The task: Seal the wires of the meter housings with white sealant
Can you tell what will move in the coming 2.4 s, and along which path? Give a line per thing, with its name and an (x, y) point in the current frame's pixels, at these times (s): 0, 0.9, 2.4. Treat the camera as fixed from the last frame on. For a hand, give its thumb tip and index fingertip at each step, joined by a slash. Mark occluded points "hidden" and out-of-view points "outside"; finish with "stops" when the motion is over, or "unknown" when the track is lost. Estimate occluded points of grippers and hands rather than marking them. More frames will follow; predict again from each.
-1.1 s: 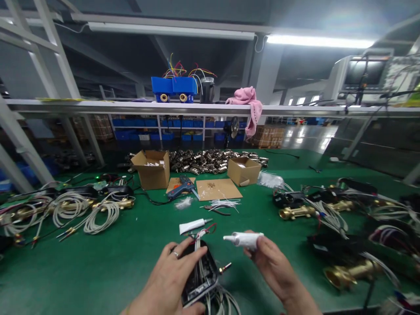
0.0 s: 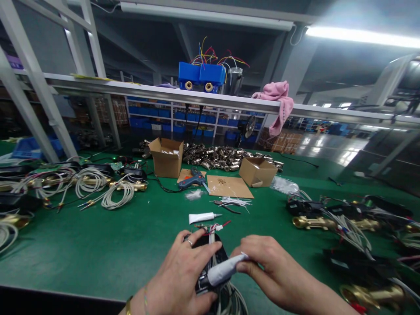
left hand: (205, 298)/(221, 247) (217, 300)/(223, 250) (210, 291)/(222, 247)

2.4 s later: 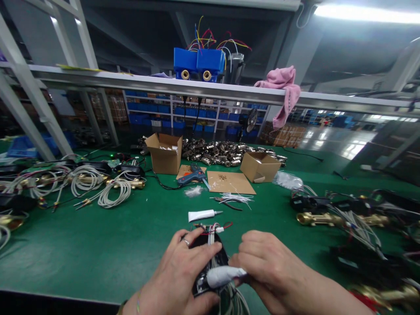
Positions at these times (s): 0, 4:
white sealant tube: (224, 276) (240, 281)
right hand: (246, 269)/(234, 279) (264, 272)/(249, 282)

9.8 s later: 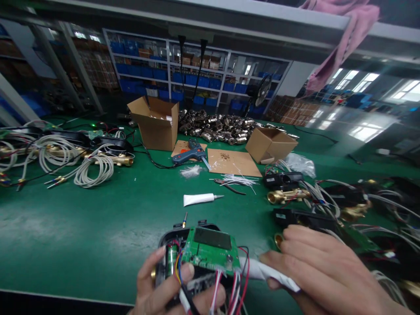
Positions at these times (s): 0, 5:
white sealant tube: (269, 274) (305, 259)
right hand: (266, 279)/(261, 262) (331, 281)/(302, 261)

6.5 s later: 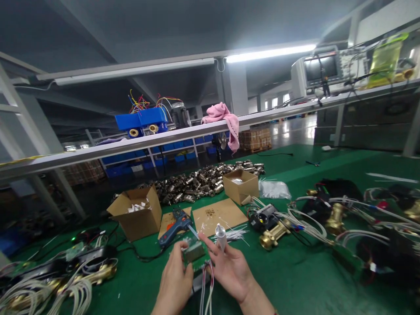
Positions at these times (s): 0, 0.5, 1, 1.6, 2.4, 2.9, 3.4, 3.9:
white sealant tube: (220, 237) (217, 240) (219, 242) (220, 241) (222, 237) (221, 236) (222, 239) (214, 284)
green circuit board with display: (194, 252) (196, 255) (201, 255) (203, 256) (196, 254) (196, 252) (194, 259) outside
left hand: (185, 265)/(187, 247) (180, 268)/(183, 261) (200, 235)/(193, 250) (200, 248)/(192, 257) (164, 251)/(158, 261) (173, 259)/(173, 260) outside outside
right hand: (222, 240)/(213, 242) (218, 242)/(201, 235) (220, 244)/(208, 235) (221, 243)/(214, 241) (222, 242)/(218, 244) (221, 241)/(218, 243) (221, 247)/(218, 249) (212, 293)/(206, 297)

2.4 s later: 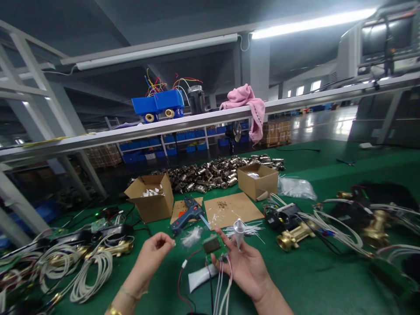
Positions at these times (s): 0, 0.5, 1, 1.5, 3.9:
white sealant tube: (239, 233) (238, 232) (240, 235) (232, 281) hidden
green circuit board with display: (211, 246) (210, 244) (210, 251) (192, 309) outside
left hand: (177, 238)/(171, 246) (186, 246)/(185, 247) outside outside outside
right hand: (239, 238)/(235, 239) (238, 236)/(234, 238) (239, 244)/(235, 244) (230, 290)/(223, 291) unknown

